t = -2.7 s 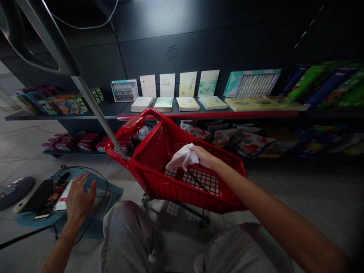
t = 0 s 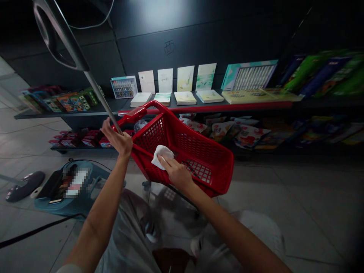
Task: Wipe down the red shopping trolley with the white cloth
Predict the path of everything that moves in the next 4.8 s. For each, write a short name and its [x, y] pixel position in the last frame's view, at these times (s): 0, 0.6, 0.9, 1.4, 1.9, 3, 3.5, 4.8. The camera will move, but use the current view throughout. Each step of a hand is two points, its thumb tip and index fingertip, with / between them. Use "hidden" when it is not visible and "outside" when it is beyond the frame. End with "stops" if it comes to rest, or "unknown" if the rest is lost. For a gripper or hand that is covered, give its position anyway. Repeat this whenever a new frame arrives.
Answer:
red shopping trolley: [176, 154] [160, 148] [156, 147] [159, 146] [156, 146] [152, 147] [148, 150] [158, 155]
white cloth: [162, 156] [160, 155] [156, 157] [154, 158] [161, 160] [176, 169] [162, 180] [156, 208]
left hand: [123, 135]/[116, 121] [141, 146]/[135, 152] [137, 144]/[131, 153] [139, 140]/[135, 147] [134, 139]/[130, 146] [129, 142]/[127, 149] [127, 153]/[108, 148] [135, 146]/[136, 142]
right hand: [168, 167]/[158, 157] [167, 164]/[158, 154] [137, 160]/[137, 155] [156, 158]/[155, 158] [165, 162]/[165, 164] [184, 177]/[178, 171] [165, 191]/[161, 182] [167, 218]/[161, 216]

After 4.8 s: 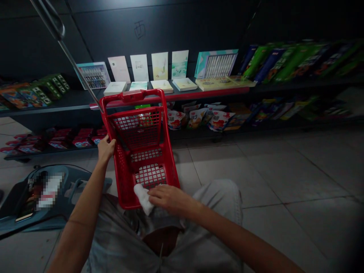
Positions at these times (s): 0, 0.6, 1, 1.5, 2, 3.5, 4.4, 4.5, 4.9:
red shopping trolley: [141, 148] [137, 146] [136, 145] [135, 145] [135, 141] [148, 142] [154, 140] stops
white cloth: [144, 198] [126, 196] [157, 186] [153, 186] [152, 170] [143, 171] [143, 170] [142, 172] [158, 159]
left hand: [114, 141]/[115, 137] [111, 139]/[112, 135] [110, 138]/[111, 136] [127, 172]/[115, 159] [117, 178]/[120, 160] [125, 176]/[128, 165] [136, 185]/[130, 186] [136, 185]/[129, 187] [130, 182]/[122, 188]
right hand: [156, 204]/[150, 203] [138, 208]/[135, 205] [168, 191]/[165, 191] [164, 190]/[158, 191] [164, 179]/[155, 178] [139, 184]/[137, 181] [135, 175]/[139, 174] [133, 177]/[139, 176] [153, 159]/[158, 159]

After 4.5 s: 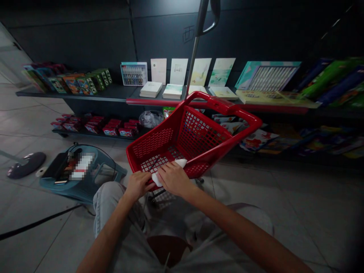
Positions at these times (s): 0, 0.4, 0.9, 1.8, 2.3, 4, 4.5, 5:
white cloth: [167, 171] [184, 164] [168, 172] [157, 172] [210, 156] [128, 160] [146, 170] [201, 152]
left hand: [157, 183]/[150, 182] [151, 178]/[143, 182] [148, 178]/[141, 181] [144, 175]/[137, 180] [144, 175]/[136, 179] [149, 179]/[126, 158] [148, 179]/[130, 157] [144, 177]/[130, 156]
right hand: [157, 174]/[162, 175] [179, 162]/[183, 163] [164, 171]/[167, 171] [151, 173]/[155, 171] [205, 156]/[207, 157] [129, 160]/[132, 161] [152, 172]/[145, 170] [208, 150]/[201, 150]

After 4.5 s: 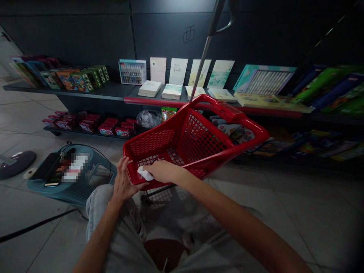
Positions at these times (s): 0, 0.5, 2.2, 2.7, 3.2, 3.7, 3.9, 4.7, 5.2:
red shopping trolley: [183, 144] [181, 146] [175, 147] [179, 151] [177, 151] [175, 152] [175, 150] [182, 150] [180, 148]
white cloth: [145, 173] [202, 154] [213, 152] [212, 158] [247, 176] [227, 188] [245, 162] [227, 161] [222, 156]
left hand: [146, 182]/[128, 158] [142, 179]/[128, 157] [154, 168]/[148, 165] [146, 161]/[141, 161] [143, 158]/[138, 158] [137, 150]/[135, 155] [137, 148]/[134, 152] [178, 179]/[183, 176] [154, 164]/[160, 169]
right hand: [151, 175]/[144, 172] [208, 153]/[201, 152] [228, 148]/[219, 150] [213, 158]/[211, 162] [265, 180]/[253, 184] [240, 203]/[234, 201] [262, 179]/[250, 174] [239, 175]/[227, 171] [230, 170]/[218, 163]

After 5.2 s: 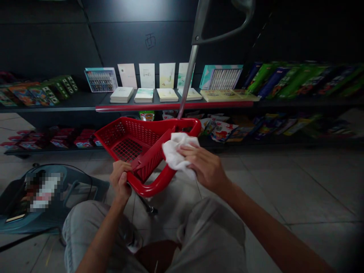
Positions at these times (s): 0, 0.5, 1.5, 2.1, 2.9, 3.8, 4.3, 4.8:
red shopping trolley: [148, 152] [147, 154] [144, 158] [136, 161] [137, 166] stops
white cloth: [180, 153] [194, 133] [187, 142] [169, 164] [144, 161] [158, 160] [157, 162] [173, 179]
left hand: [123, 172]/[132, 175] [114, 171]/[123, 176] [100, 174]/[107, 182] [119, 195]/[115, 198] [114, 193]/[111, 200] [106, 194]/[106, 202] [100, 195]/[101, 203] [95, 194]/[96, 202]
right hand: [187, 164]/[178, 160] [201, 135]/[192, 131] [192, 145]/[184, 141] [177, 172]/[168, 168] [147, 159]/[142, 164] [166, 157]/[160, 161] [162, 161]/[160, 163] [183, 196]/[174, 200]

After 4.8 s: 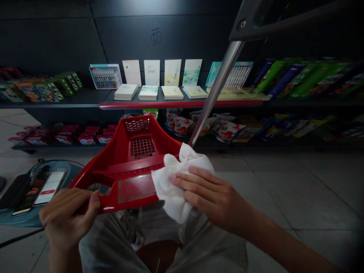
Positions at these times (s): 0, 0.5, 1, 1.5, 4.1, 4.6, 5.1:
red shopping trolley: [142, 165] [145, 164] [140, 167] [136, 174] [144, 164] [147, 162] [143, 156]
white cloth: [179, 180] [199, 170] [186, 200] [152, 232] [230, 196] [176, 187] [162, 163]
left hand: [98, 193]/[99, 201] [91, 195]/[100, 195] [83, 192]/[75, 178] [100, 175]/[66, 166] [162, 203]/[165, 196] [148, 195]/[150, 197] [111, 192]/[120, 194]
right hand: [189, 200]/[180, 204] [208, 181]/[198, 176] [196, 211]/[185, 204] [163, 253]/[155, 244] [215, 208]/[224, 187] [186, 196]/[173, 188] [172, 169]/[162, 162]

